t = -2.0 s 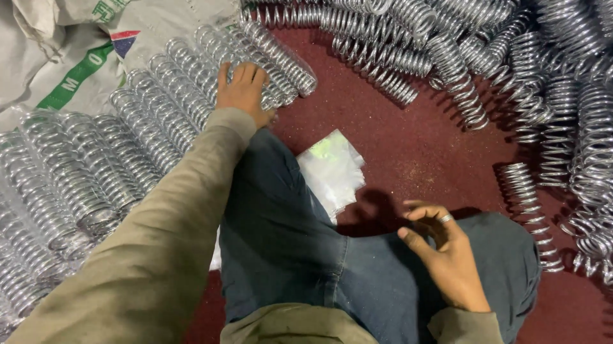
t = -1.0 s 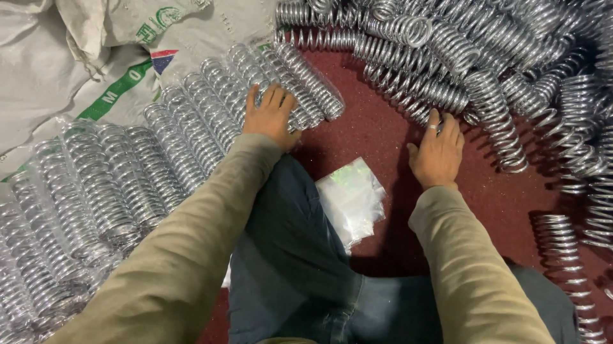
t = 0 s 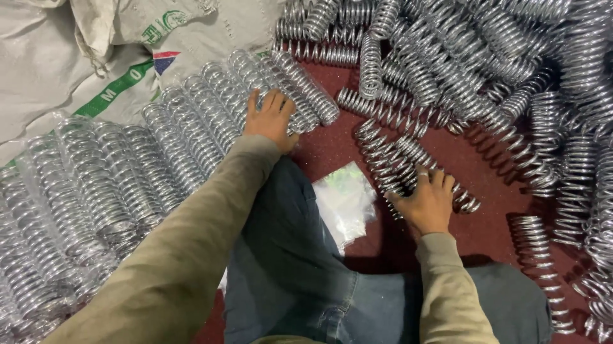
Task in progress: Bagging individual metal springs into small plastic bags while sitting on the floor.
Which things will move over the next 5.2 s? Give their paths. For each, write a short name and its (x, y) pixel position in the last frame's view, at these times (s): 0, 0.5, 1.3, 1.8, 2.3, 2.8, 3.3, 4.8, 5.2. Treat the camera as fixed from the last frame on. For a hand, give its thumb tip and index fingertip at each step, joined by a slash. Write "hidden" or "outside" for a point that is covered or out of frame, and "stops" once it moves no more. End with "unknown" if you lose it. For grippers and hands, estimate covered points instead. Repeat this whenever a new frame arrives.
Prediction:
chrome coil spring: (398, 172) (404, 185) (405, 233) (412, 236) (412, 236) (412, 236) (412, 236) (397, 232) (379, 234)
chrome coil spring: (377, 161) (394, 184) stops
chrome coil spring: (437, 173) (433, 189) stops
small clear plastic bag: hidden hidden (343, 182) (402, 211) (390, 320) (371, 301) (444, 256) (400, 227) (377, 224)
left hand: (296, 135)/(291, 114) (297, 135)/(295, 114) (325, 173)/(324, 174) (369, 197)/(391, 192) (403, 273)/(406, 268) (391, 242)/(388, 256) (409, 203)/(409, 215) (393, 241)/(383, 208) (390, 285)/(365, 227)
right hand: (389, 196)/(419, 168) (382, 200)/(406, 176) (380, 241)/(396, 227) (402, 247)/(459, 212) (415, 280)/(417, 281) (433, 278)/(427, 281) (438, 229)/(424, 230) (394, 253)/(403, 233) (396, 264)/(384, 239)

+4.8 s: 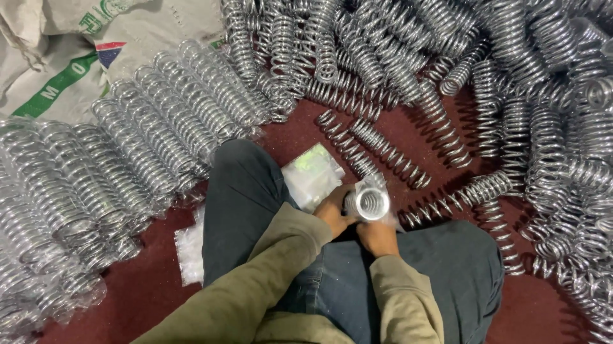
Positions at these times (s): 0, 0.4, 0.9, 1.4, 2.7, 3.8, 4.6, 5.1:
chrome coil spring: (367, 203) (343, 198) (364, 238) (365, 243) hidden hidden hidden hidden
chrome coil spring: (349, 146) (349, 146) (349, 146) (349, 146) (353, 151) (372, 192) stops
small clear plastic bag: (370, 199) (343, 192) (365, 236) (366, 240) hidden hidden hidden hidden
small clear plastic bag: hidden hidden hidden hidden (320, 181) (355, 177) (361, 283) (413, 238)
left hand: (363, 211)/(352, 182) (359, 247)/(333, 198) (391, 236)/(397, 231) (348, 252)/(330, 228) (301, 175)/(293, 162) (344, 169)/(335, 164) (358, 236)/(362, 259) (372, 169)/(374, 175)
right hand: (368, 225)/(375, 205) (363, 227)/(351, 205) (384, 242)/(381, 237) (389, 265)/(370, 231) (356, 187)/(372, 167) (357, 193)/(395, 155) (395, 235)/(392, 256) (399, 186)/(399, 183)

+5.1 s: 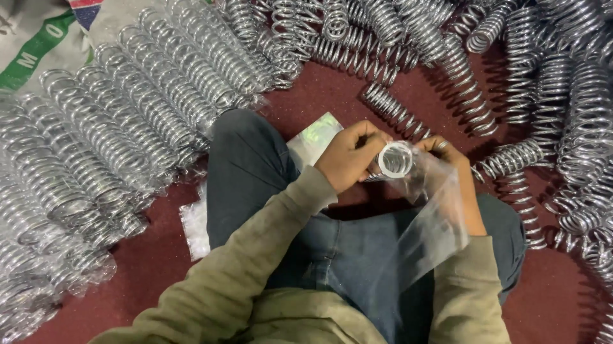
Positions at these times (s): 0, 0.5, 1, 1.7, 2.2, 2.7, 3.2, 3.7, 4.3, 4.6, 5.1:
chrome coil spring: (388, 162) (386, 160) (385, 167) (363, 181) (389, 208) (380, 214) (227, 122) (122, 103) hidden hidden hidden
chrome coil spring: (399, 117) (399, 117) (399, 117) (399, 117) (399, 117) (399, 117) (399, 117) (399, 117) (386, 141) (386, 168) (388, 178)
small clear plastic bag: (426, 215) (369, 166) (388, 156) (364, 173) (392, 201) (382, 209) (230, 120) (123, 103) hidden hidden hidden
left hand: (383, 141)/(384, 147) (367, 160)/(359, 160) (345, 171)/(355, 159) (370, 227)/(351, 170) (410, 196)/(405, 205) (366, 242)/(345, 195) (258, 136)/(202, 94) (153, 124)/(151, 80) (322, 133)/(306, 107) (308, 126)/(304, 119) (312, 112)/(296, 96)
right hand: (413, 159)/(413, 156) (394, 158)/(385, 161) (367, 181)/(378, 169) (391, 191)/(376, 178) (400, 201)/(419, 196) (407, 238)/(386, 197) (327, 259)/(376, 186) (404, 165)/(409, 144) (396, 179)/(406, 138) (386, 169)/(403, 140) (382, 180)/(397, 151)

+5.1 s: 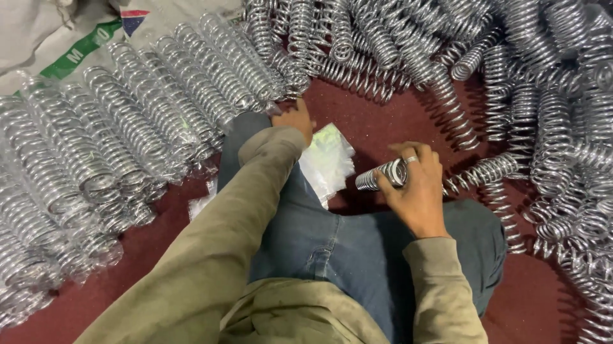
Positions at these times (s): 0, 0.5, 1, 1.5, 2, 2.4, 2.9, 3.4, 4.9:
chrome coil spring: (382, 176) (388, 177) (391, 173) (391, 173) (391, 173) (388, 181) (387, 184) (390, 157) (154, 90)
small clear plastic bag: (324, 157) (324, 108) (369, 254) (343, 239) (401, 188) (385, 171) (385, 180) (388, 160) (154, 90)
left hand: (314, 123)/(300, 109) (309, 107)/(308, 101) (369, 192)/(383, 195) (372, 178)/(374, 197) (382, 157)/(382, 164) (359, 168)/(353, 171) (373, 193)/(373, 166) (385, 204)/(377, 152) (193, 94)/(147, 41)
right hand: (377, 176)/(390, 150) (371, 174)/(401, 138) (427, 199)/(421, 202) (394, 210)/(389, 216) (408, 166)/(402, 174) (376, 178)/(378, 174) (364, 201)/(378, 183) (410, 166)/(404, 161) (412, 209)/(425, 190)

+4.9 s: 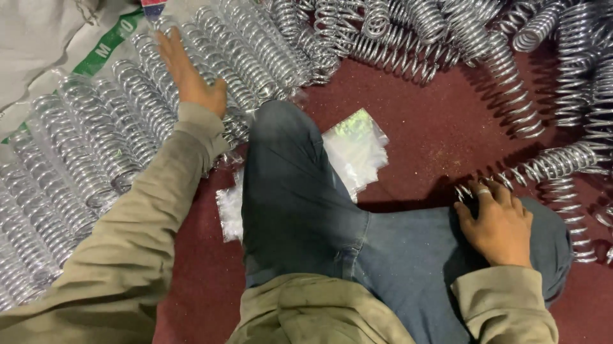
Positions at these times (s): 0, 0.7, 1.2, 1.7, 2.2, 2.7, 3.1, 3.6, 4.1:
chrome coil spring: (527, 173) (432, 169) (427, 169) (439, 165) (439, 165) (439, 165) (439, 165) (436, 167) (427, 166)
small clear plastic bag: (354, 151) (360, 139) (359, 98) (417, 195) (417, 274) (404, 236) (446, 186) (427, 173) (419, 167)
left hand: (219, 82)/(171, 28) (354, 133)/(340, 119) (345, 94)/(355, 80) (422, 169)/(424, 153) (436, 220)/(436, 226) (437, 154)/(434, 171) (438, 142)/(441, 152) (415, 157)/(413, 161) (382, 171)/(380, 163)
right hand: (457, 206)/(474, 184) (444, 155)/(453, 147) (420, 153)/(440, 149) (456, 162)/(449, 165) (479, 216)/(480, 225) (465, 181)/(471, 181) (471, 153)/(465, 156) (454, 156)/(443, 165) (414, 176)/(415, 167)

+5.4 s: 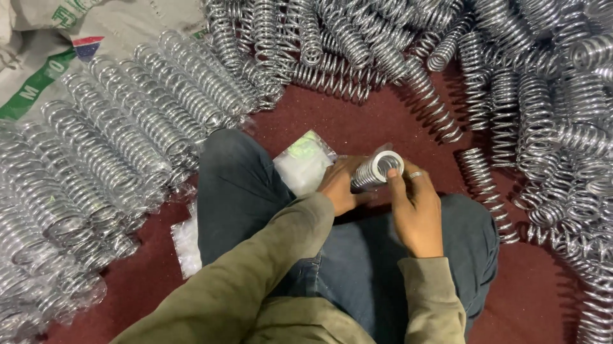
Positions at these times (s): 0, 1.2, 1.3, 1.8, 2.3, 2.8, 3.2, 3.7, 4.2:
chrome coil spring: (376, 171) (377, 221) (370, 221) (300, 184) (153, 89) hidden hidden hidden hidden
chrome coil spring: (489, 195) (489, 195) (489, 195) (489, 195) (485, 184) (489, 178) (410, 181) (369, 192) (378, 188)
small clear plastic bag: (376, 172) (377, 222) (370, 222) (302, 182) (153, 90) hidden hidden hidden hidden
small clear plastic bag: hidden hidden hidden hidden (307, 169) (307, 169) (311, 162) (302, 143) (351, 267)
left hand: (374, 197)/(372, 163) (406, 218)/(393, 221) (389, 225)/(392, 231) (314, 180)/(306, 167) (173, 96)/(167, 48) (290, 148)/(283, 142) (304, 156)/(288, 140) (284, 133)/(283, 128) (329, 207)/(358, 210)
right hand: (395, 164)/(394, 161) (371, 221)/(391, 190) (384, 231)/(386, 190) (310, 238)/(325, 183) (496, 228)/(500, 225) (482, 212)/(493, 186) (399, 191)/(423, 174) (355, 163)/(370, 170) (407, 205)/(399, 210)

